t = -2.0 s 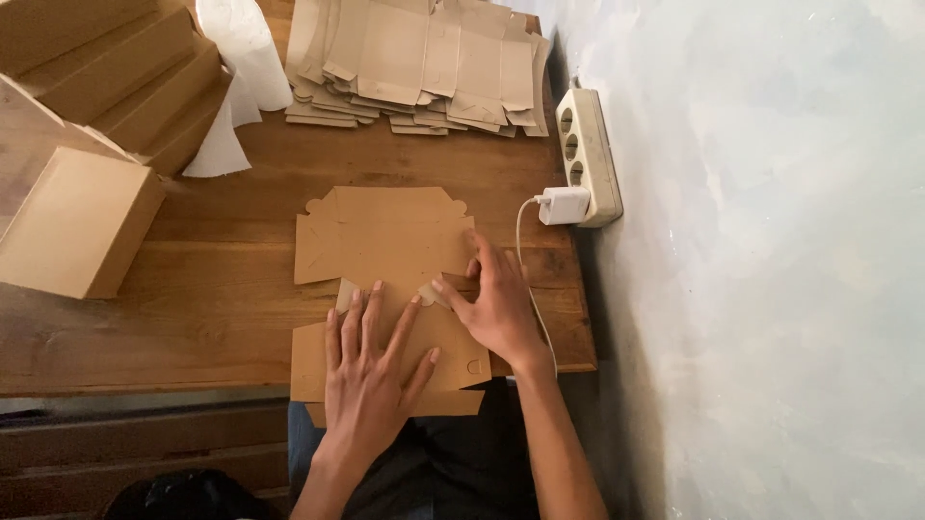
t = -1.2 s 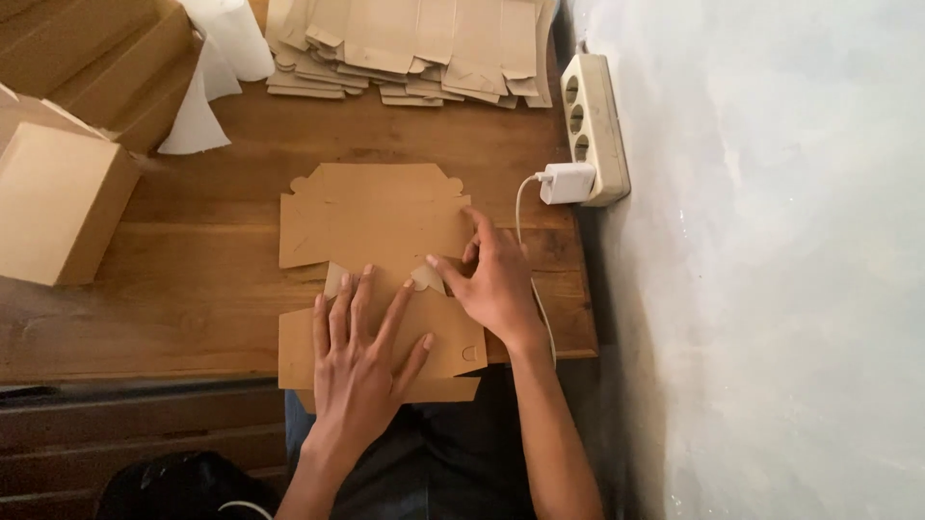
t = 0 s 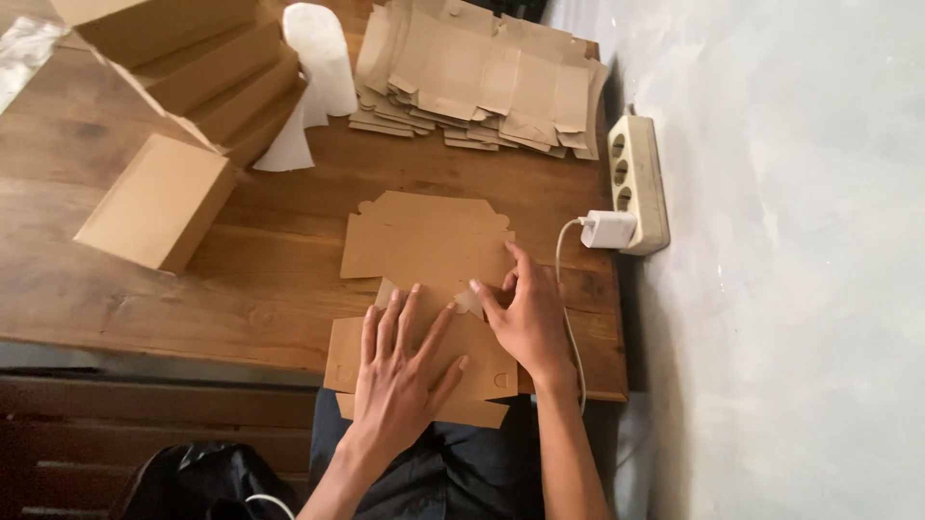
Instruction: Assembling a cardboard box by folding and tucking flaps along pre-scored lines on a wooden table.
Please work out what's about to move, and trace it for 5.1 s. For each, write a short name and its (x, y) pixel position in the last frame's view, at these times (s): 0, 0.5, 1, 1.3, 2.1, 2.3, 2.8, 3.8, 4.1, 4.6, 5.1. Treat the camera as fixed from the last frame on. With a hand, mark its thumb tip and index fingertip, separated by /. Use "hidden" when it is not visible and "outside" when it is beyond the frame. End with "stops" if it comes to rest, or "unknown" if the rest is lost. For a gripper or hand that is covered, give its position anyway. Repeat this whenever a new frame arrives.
left hand: (464, 359)/(453, 304) (464, 361)/(449, 306) (464, 359)/(449, 305) (465, 357)/(449, 302) (464, 360)/(450, 303) (456, 359)/(441, 301) (391, 324)/(398, 311) (381, 299)/(377, 269) stops
right hand: (474, 286)/(504, 246) (478, 311)/(497, 264) (472, 285)/(495, 253) (477, 312)/(491, 270) (479, 304)/(492, 266) (478, 300)/(488, 265) (399, 295)/(424, 267) stops

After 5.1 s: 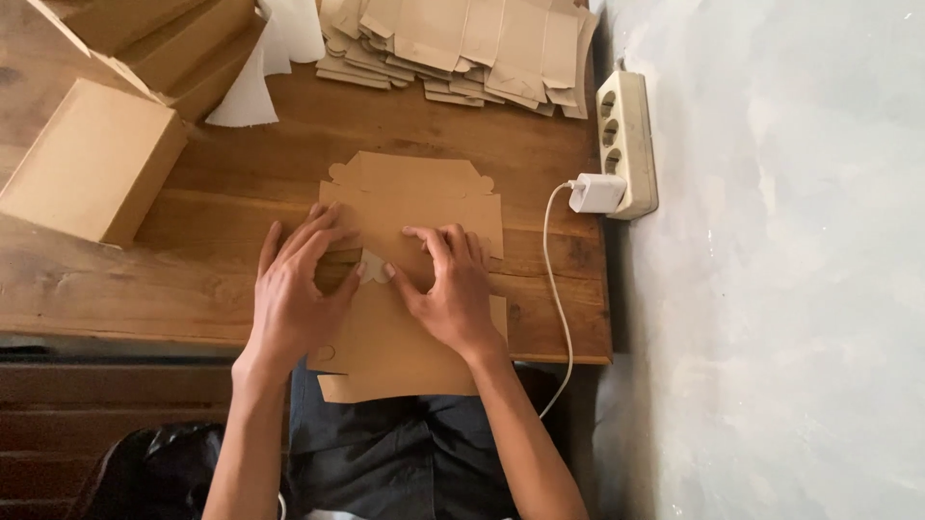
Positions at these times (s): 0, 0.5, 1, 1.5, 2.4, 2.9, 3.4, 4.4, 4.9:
flat die-cut cardboard box blank: (410, 272) (410, 270) (410, 269) (411, 271) (410, 271) (413, 267) (422, 283) (400, 225) (398, 210)
left hand: (364, 270)/(355, 235) (364, 274)/(357, 232) (362, 282)/(346, 236) (368, 253)/(344, 210) (363, 257)/(315, 214) (389, 264)/(311, 175) (379, 228)/(341, 194) (337, 306)/(355, 283) (453, 293)/(418, 217)
right hand: (386, 269)/(406, 238) (389, 269)/(403, 237) (390, 272)/(403, 238) (390, 268)/(414, 257) (402, 254)/(424, 278) (429, 275)/(460, 240) (477, 287)/(492, 300) (546, 202)/(483, 208) (490, 263)/(470, 251)

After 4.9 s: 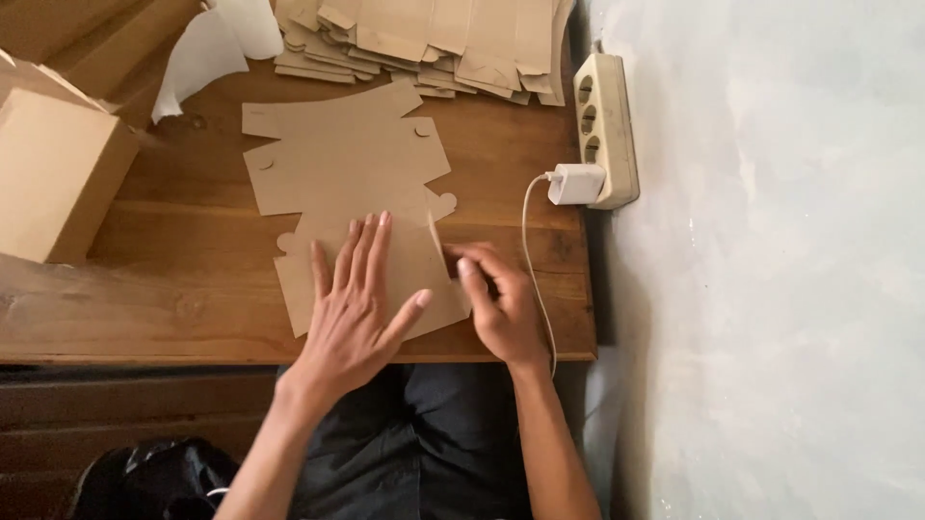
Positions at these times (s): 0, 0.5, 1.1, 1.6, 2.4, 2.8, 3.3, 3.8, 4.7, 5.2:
flat die-cut cardboard box blank: (364, 211) (383, 226) (390, 228) stops
left hand: (427, 296)/(387, 217) (427, 317)/(429, 268) stops
right hand: (464, 263)/(444, 251) (446, 283)/(449, 267) (440, 303)/(458, 273) (442, 258)/(466, 275) (442, 271)/(471, 255) (442, 256)/(468, 272) (439, 323)/(475, 284) (433, 267)/(473, 271) (438, 293)/(468, 275) (445, 257)/(466, 268)

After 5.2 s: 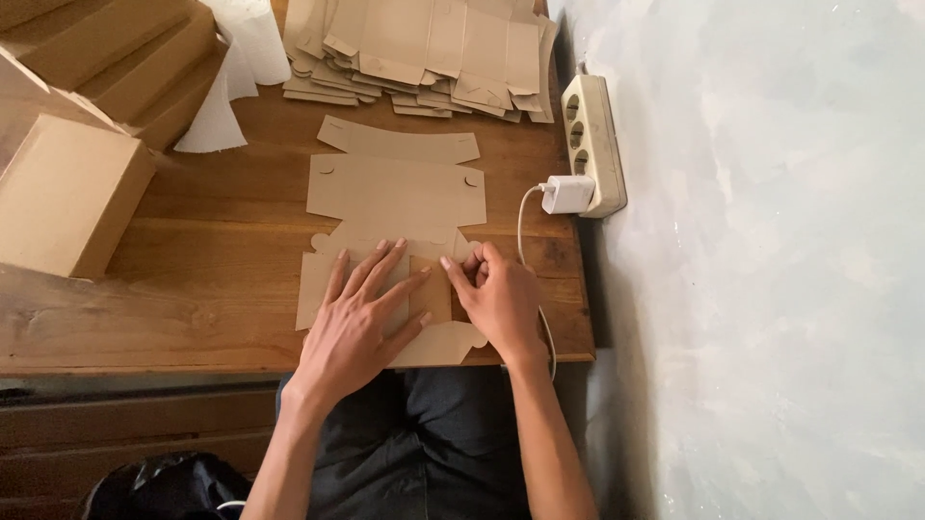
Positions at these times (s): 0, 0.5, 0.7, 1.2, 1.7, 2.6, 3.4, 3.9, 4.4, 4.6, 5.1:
left hand: (424, 322)/(429, 280) (424, 322)/(429, 280) (425, 321)/(428, 280) (424, 321)/(429, 278) (424, 323)/(427, 282) (359, 329)/(294, 273) (365, 337)/(298, 268) (367, 338)/(367, 314) (346, 319)/(341, 279) (351, 303)/(331, 237) (351, 259)/(324, 201)
right hand: (446, 265)/(467, 275) (448, 322)/(463, 276) (443, 301)/(463, 272) (442, 255)/(469, 260) (446, 311)/(460, 266) (442, 267)/(469, 270) (444, 300)/(456, 285) (414, 276)/(410, 266) (374, 289)/(398, 266) stops

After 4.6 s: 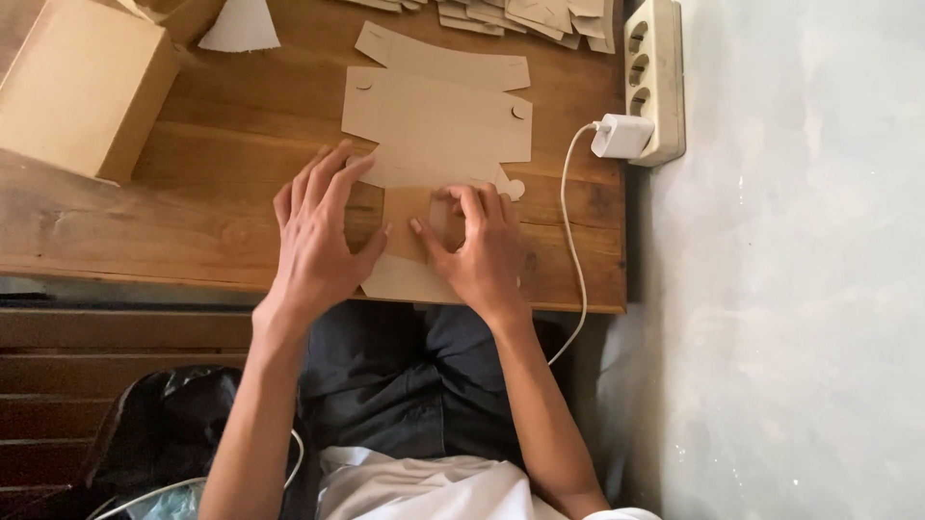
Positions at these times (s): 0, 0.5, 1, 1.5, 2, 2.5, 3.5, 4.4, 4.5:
left hand: (388, 234)/(372, 161) (390, 188)/(365, 120) (386, 243)/(347, 167) (390, 208)/(348, 124) (387, 243)/(353, 155) (389, 234)/(349, 147) (387, 247)/(347, 169) (392, 239)/(358, 159) (391, 249)/(358, 174)
right hand: (414, 224)/(440, 199) (417, 223)/(441, 200) (417, 224)/(441, 201) (416, 222)/(442, 199) (416, 222)/(444, 200) (416, 224)/(445, 199) (423, 224)/(449, 221) stops

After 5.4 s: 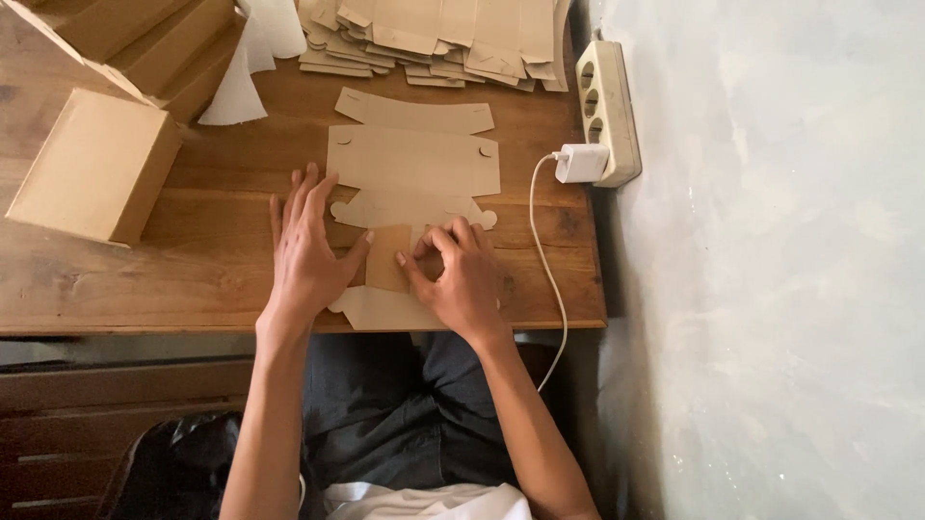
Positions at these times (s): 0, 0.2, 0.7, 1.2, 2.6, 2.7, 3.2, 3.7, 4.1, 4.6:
left hand: (373, 239)/(337, 178) (373, 259)/(340, 195) (371, 279)/(333, 218) (368, 247)/(351, 232) (369, 234)/(356, 235) (367, 237)/(358, 239) (367, 284)/(359, 286) (368, 249)/(360, 237) (366, 266)/(359, 257) (368, 279)/(358, 272)

